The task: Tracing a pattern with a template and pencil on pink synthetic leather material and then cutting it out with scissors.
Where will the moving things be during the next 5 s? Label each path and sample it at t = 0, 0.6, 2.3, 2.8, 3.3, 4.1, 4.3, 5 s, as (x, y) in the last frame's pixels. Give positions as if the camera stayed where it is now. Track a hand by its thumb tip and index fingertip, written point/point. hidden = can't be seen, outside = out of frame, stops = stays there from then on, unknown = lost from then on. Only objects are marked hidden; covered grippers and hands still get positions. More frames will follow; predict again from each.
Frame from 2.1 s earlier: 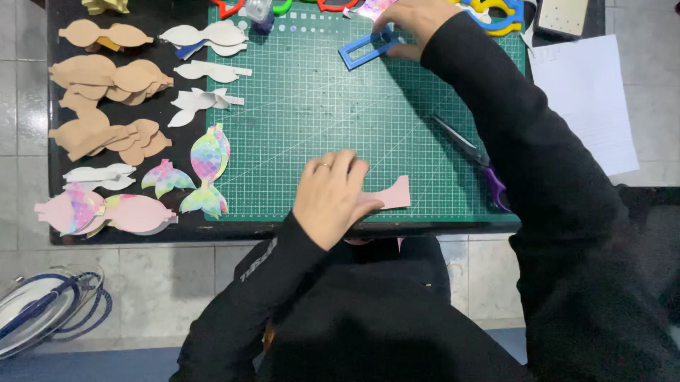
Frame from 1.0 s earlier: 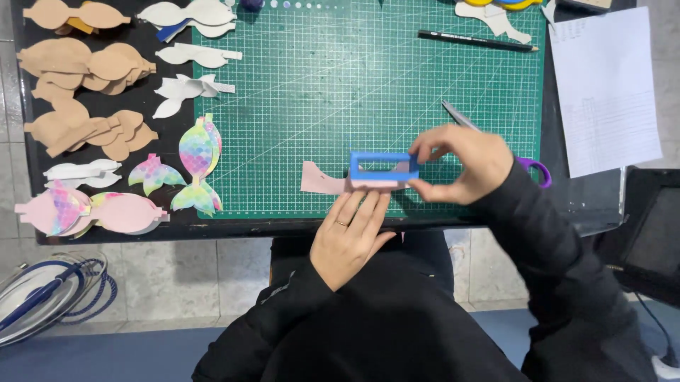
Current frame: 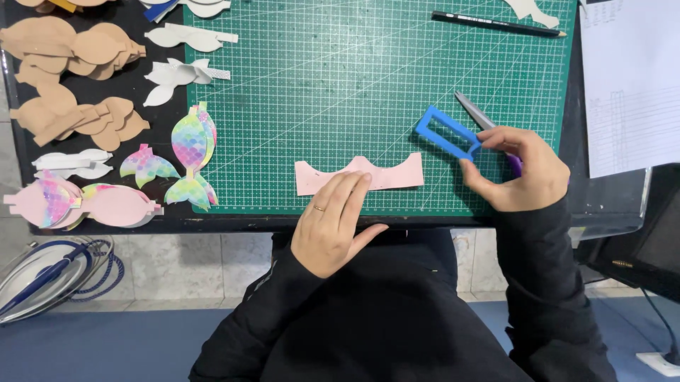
blue rectangular template: (448, 135) (446, 124) (439, 115) (436, 112) (414, 162) (403, 191) stops
pink synthetic leather scrap: (359, 174) (360, 173) (368, 184) (368, 184) (368, 184) (369, 181) (368, 178) (366, 184)
right hand: (460, 156)/(487, 143) (442, 168)/(461, 142) (446, 139)/(462, 111) (445, 130)/(464, 113) (430, 176)/(439, 149) (419, 200)/(422, 176) stops

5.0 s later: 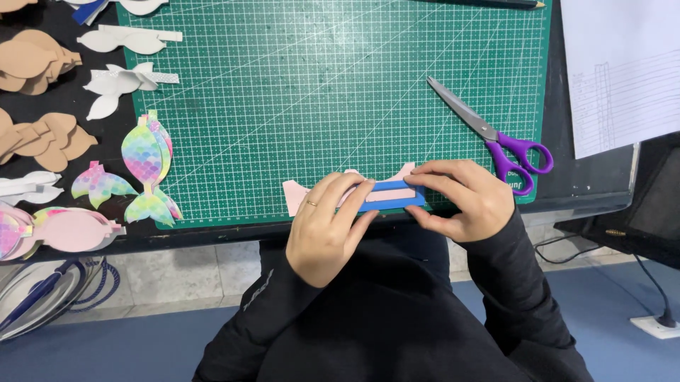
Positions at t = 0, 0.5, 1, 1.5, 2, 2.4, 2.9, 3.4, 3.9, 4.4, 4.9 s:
blue rectangular template: (389, 195) (389, 194) (389, 195) (388, 195) (389, 194) (389, 194) (392, 194) (393, 199) (408, 206) (411, 199) (408, 200)
pink synthetic leather scrap: (350, 192) (350, 190) (350, 191) (349, 192) (350, 191) (351, 189) (369, 197) stops
black pencil: (476, 1) (476, 1) (476, 1) (476, 1) (476, 1) (476, 1) (476, 1) (476, 1) outside outside (635, 212)
left hand: (378, 205)/(371, 181) (375, 203)/(372, 180) (376, 204)/(372, 181) (376, 206)/(370, 182) (376, 205)/(371, 181) (378, 204)/(373, 181) (390, 204)/(384, 181) (394, 209)/(389, 186) (401, 213)/(397, 202) (404, 205)/(398, 200) (404, 206)/(395, 203)
right hand: (410, 203)/(409, 178) (409, 201)/(408, 177) (410, 203)/(409, 178) (409, 202)/(408, 178) (408, 200)/(408, 177) (408, 200)/(408, 180) (409, 200)/(410, 180) (418, 200)/(417, 167) (509, 9)/outside outside (540, 178)/(546, 160)

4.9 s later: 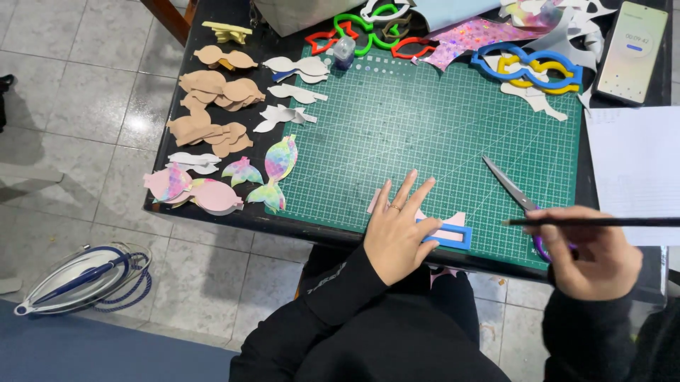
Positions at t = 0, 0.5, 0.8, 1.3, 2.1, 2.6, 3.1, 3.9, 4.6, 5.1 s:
black pencil: (600, 222) (575, 232) (574, 231) (572, 240) (566, 242) (568, 243) (569, 245) (583, 242) (506, 252) (530, 248)
right hand: (545, 224)/(549, 214) (520, 237)/(529, 227) (517, 236)/(529, 227) (502, 239)/(512, 229) (495, 241)/(507, 232) (496, 242)/(507, 232) (497, 243)/(508, 234) (520, 243)/(525, 237) (455, 250)/(474, 248) (478, 243)/(495, 249)

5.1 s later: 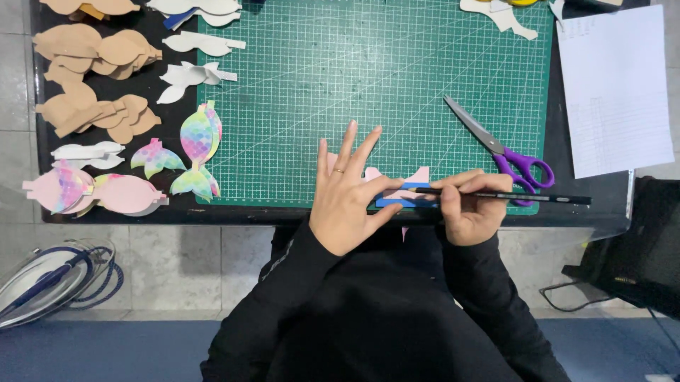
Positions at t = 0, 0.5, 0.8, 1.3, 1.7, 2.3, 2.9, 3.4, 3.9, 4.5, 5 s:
black pencil: (497, 195) (461, 210) (454, 220) (480, 227) (487, 217) (511, 224) (460, 206) stops
right hand: (442, 187)/(461, 189) (408, 198)/(428, 199) (398, 204)/(416, 208) (434, 201)/(448, 220) (435, 198)/(447, 208) (460, 193)/(459, 188) (427, 208)/(429, 183) stops

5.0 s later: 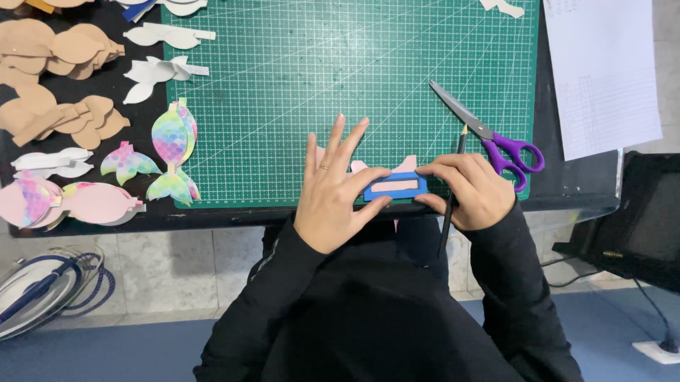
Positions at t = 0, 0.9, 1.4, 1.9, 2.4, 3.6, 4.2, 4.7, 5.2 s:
blue rectangular template: (395, 186) (395, 187) (394, 186) (392, 185) (393, 185) (391, 184) (394, 186) (394, 186) (431, 189)
black pencil: (452, 191) (450, 190) (447, 187) (446, 186) (445, 187) (449, 207) (494, 183) (479, 190) (499, 193)
left hand: (391, 197)/(388, 173) (388, 199)/(386, 173) (389, 197)/(385, 175) (387, 196)/(384, 174) (387, 196)/(385, 174) (386, 195)/(382, 176) (387, 197)/(382, 177) (388, 197)/(383, 175) (391, 213)/(372, 156)
right hand: (420, 192)/(422, 168) (417, 192)/(420, 168) (412, 196)/(414, 168) (411, 194)/(412, 168) (410, 192)/(412, 169) (393, 191)/(414, 193) (423, 182)/(446, 182) (445, 175)/(443, 168) (446, 200)/(465, 174)

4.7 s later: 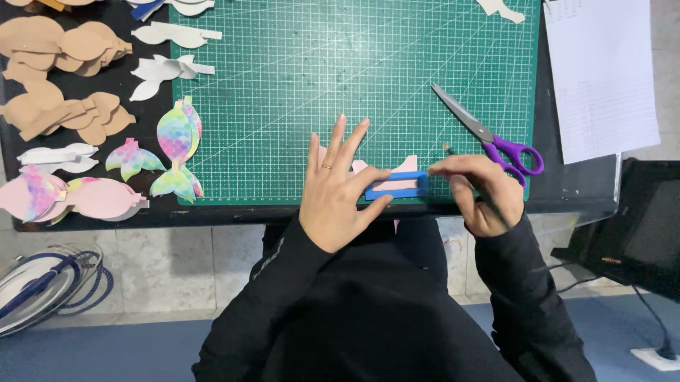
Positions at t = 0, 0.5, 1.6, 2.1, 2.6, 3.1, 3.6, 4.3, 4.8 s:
blue rectangular template: (396, 186) (433, 189) (395, 178) stops
black pencil: (480, 191) (499, 193) (453, 174) (451, 175) (451, 175) (450, 175) (451, 177) (450, 177) (514, 190)
left hand: (390, 196)/(385, 175) (393, 212)/(375, 155) (385, 188)/(378, 164) (382, 188)/(378, 164) (383, 186)/(378, 164) (383, 187)/(379, 165) (383, 188)/(378, 165) (387, 188)/(384, 166) (389, 190)/(386, 168)
right hand: (446, 176)/(445, 169) (447, 200)/(466, 175) (415, 184)/(416, 162) (413, 185)/(415, 162) (414, 185)/(416, 162) (413, 185)/(416, 163) (413, 186)/(416, 164) (413, 186)/(417, 164) (448, 177)/(460, 175)

